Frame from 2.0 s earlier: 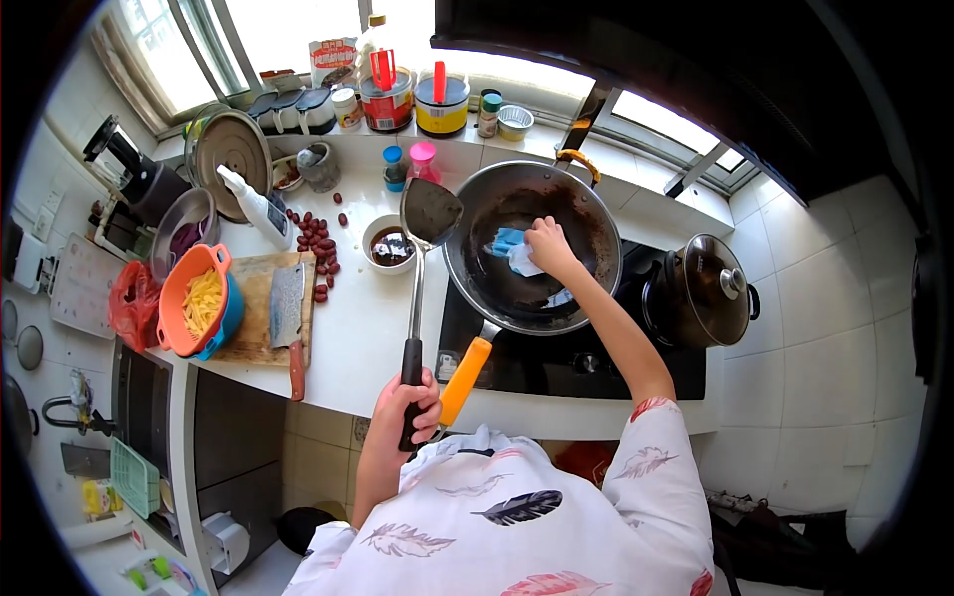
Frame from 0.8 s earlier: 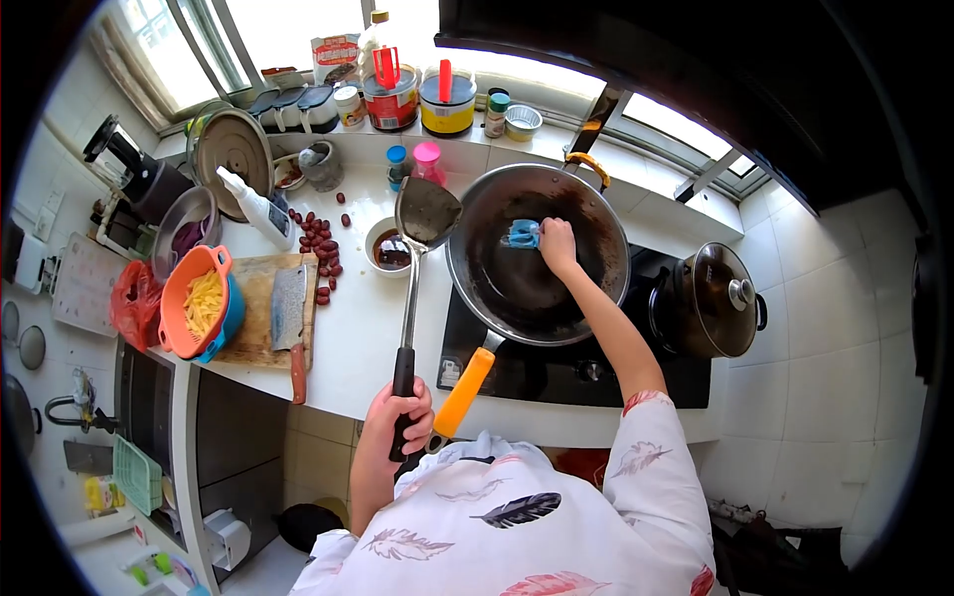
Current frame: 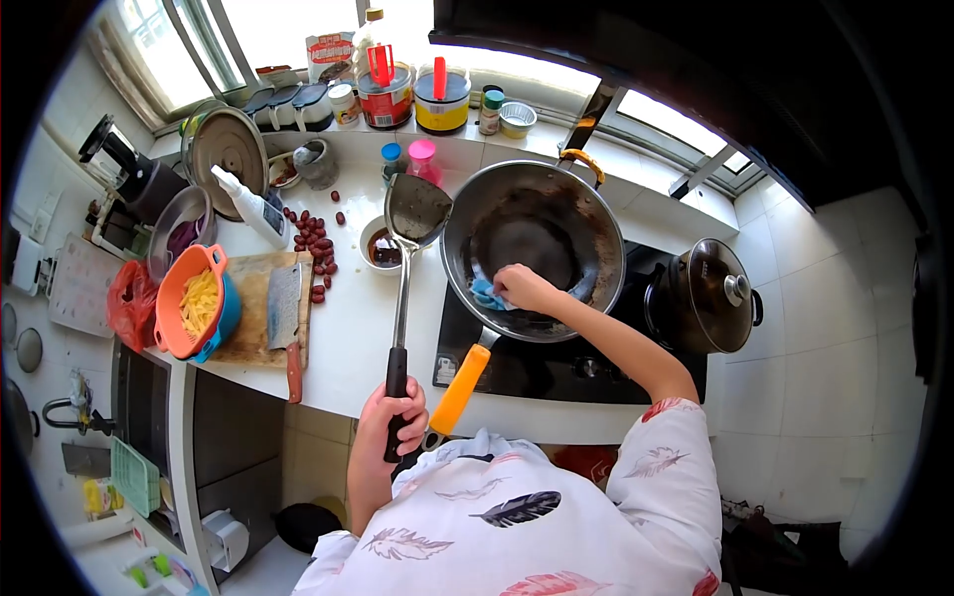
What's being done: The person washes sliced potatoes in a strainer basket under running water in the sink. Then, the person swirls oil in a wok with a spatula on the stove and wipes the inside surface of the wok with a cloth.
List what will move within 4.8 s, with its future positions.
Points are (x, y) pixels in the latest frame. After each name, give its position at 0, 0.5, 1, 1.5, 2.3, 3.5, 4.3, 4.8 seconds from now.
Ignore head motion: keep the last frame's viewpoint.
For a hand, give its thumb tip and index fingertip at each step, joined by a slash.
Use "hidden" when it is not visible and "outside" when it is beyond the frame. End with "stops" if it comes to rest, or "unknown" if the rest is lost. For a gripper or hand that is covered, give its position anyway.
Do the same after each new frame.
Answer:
metal spatula with black handle: (398, 298) (400, 299) (407, 303) (415, 307) (408, 307) (409, 307) (394, 303) (394, 305)
blue and white wiping cloth: (486, 292) (543, 241) (477, 275) (526, 321) (550, 241) (531, 251) (463, 243) (439, 254)
right hand: (504, 292)/(500, 292) (558, 234)/(555, 234) (494, 273)/(490, 273) (533, 318)/(523, 316) (550, 241)/(539, 240) (534, 242)/(534, 244) (466, 235)/(466, 233) (446, 252)/(446, 252)

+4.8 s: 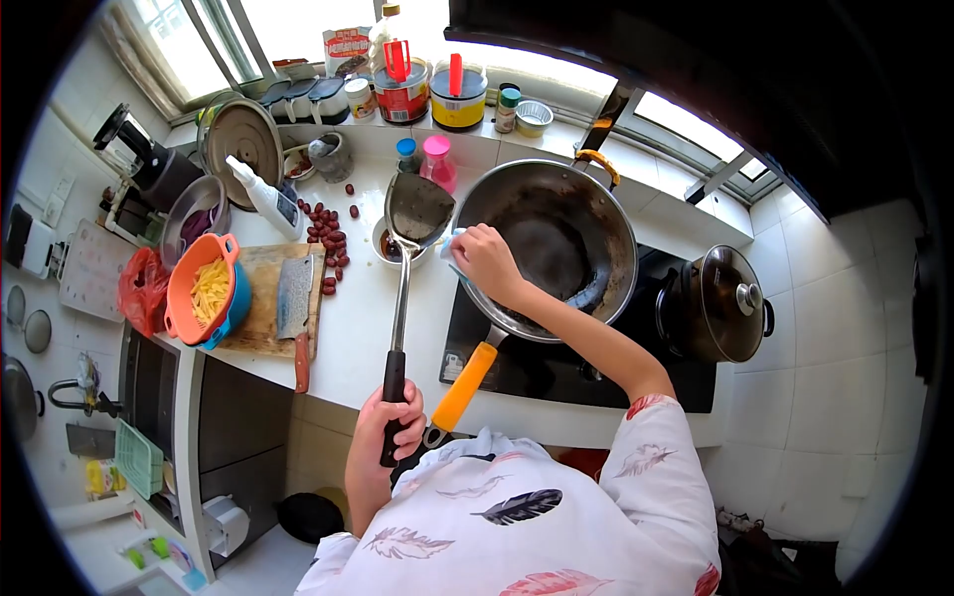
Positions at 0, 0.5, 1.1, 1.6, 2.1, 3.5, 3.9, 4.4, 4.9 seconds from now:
blue and white wiping cloth: (450, 250) (492, 186) (561, 308) (500, 239) (561, 253) (550, 217) (498, 296) (598, 222) (477, 251)
right hand: (457, 249)/(457, 249) (496, 176)/(497, 178) (553, 292)/(553, 290) (506, 235)/(506, 235) (566, 251)/(565, 252) (551, 217)/(552, 216) (498, 290)/(499, 289) (572, 219)/(573, 219) (486, 253)/(484, 250)

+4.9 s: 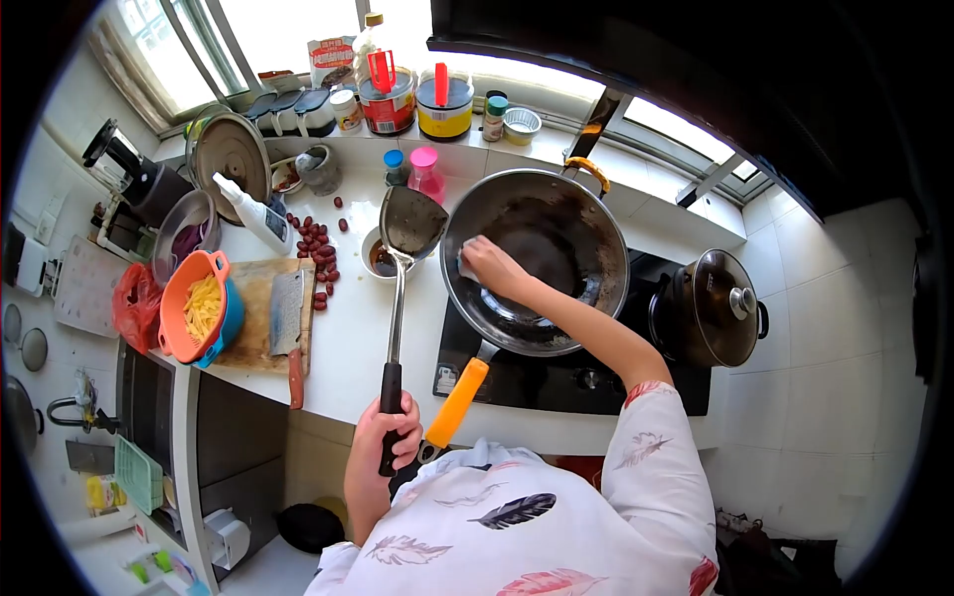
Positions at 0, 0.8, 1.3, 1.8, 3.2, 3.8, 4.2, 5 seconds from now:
blue and white wiping cloth: (467, 264) (541, 229) (507, 267) (553, 265) (520, 232) (543, 277) (483, 247) (570, 264)
right hand: (476, 266)/(474, 263) (502, 223)/(502, 223) (472, 287)/(469, 285) (573, 235)/(575, 233) (533, 235)/(533, 235) (556, 281)/(557, 279) (495, 249)/(497, 249) (581, 263)/(582, 261)

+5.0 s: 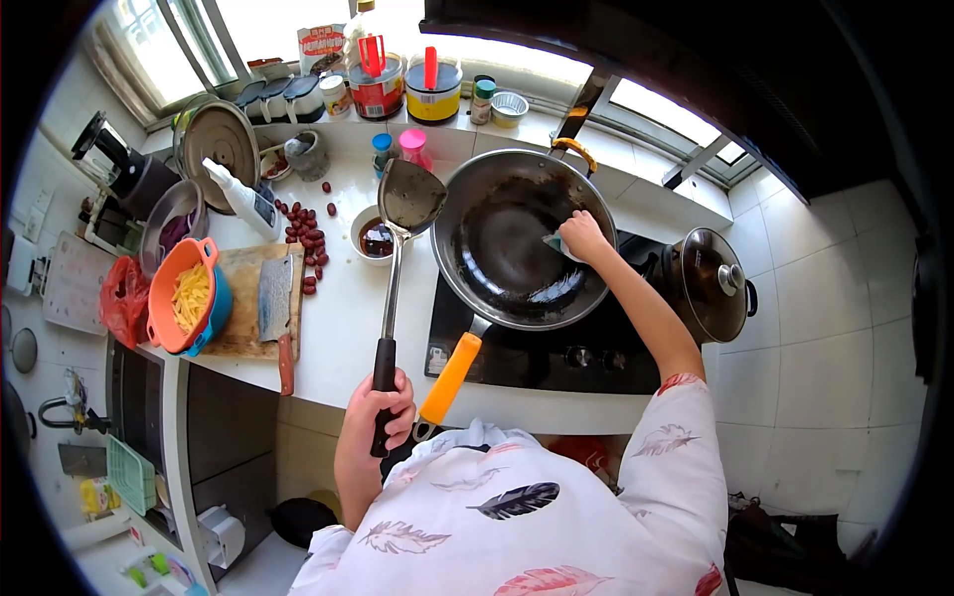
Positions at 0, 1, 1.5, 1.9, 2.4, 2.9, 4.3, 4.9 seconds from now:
metal spatula with black handle: (392, 288) (320, 358) (287, 530) outside outside (190, 568) (150, 425) (159, 419)
blue and white wiping cloth: (559, 243) (463, 269) (300, 423) (246, 516) (199, 543) (187, 493) (201, 427) (205, 425)
left hand: (397, 394)/(397, 387) (358, 463)/(356, 453) (350, 571)/(346, 564) outside outside (218, 581)/(221, 579) (162, 438)/(160, 443) (174, 433)/(176, 432)
right hand: (569, 241)/(570, 240) (452, 259)/(434, 261) (287, 420)/(288, 416) (238, 515)/(243, 514) (192, 540)/(196, 538) (181, 488)/(184, 488) (198, 418)/(199, 420) (201, 417)/(203, 419)

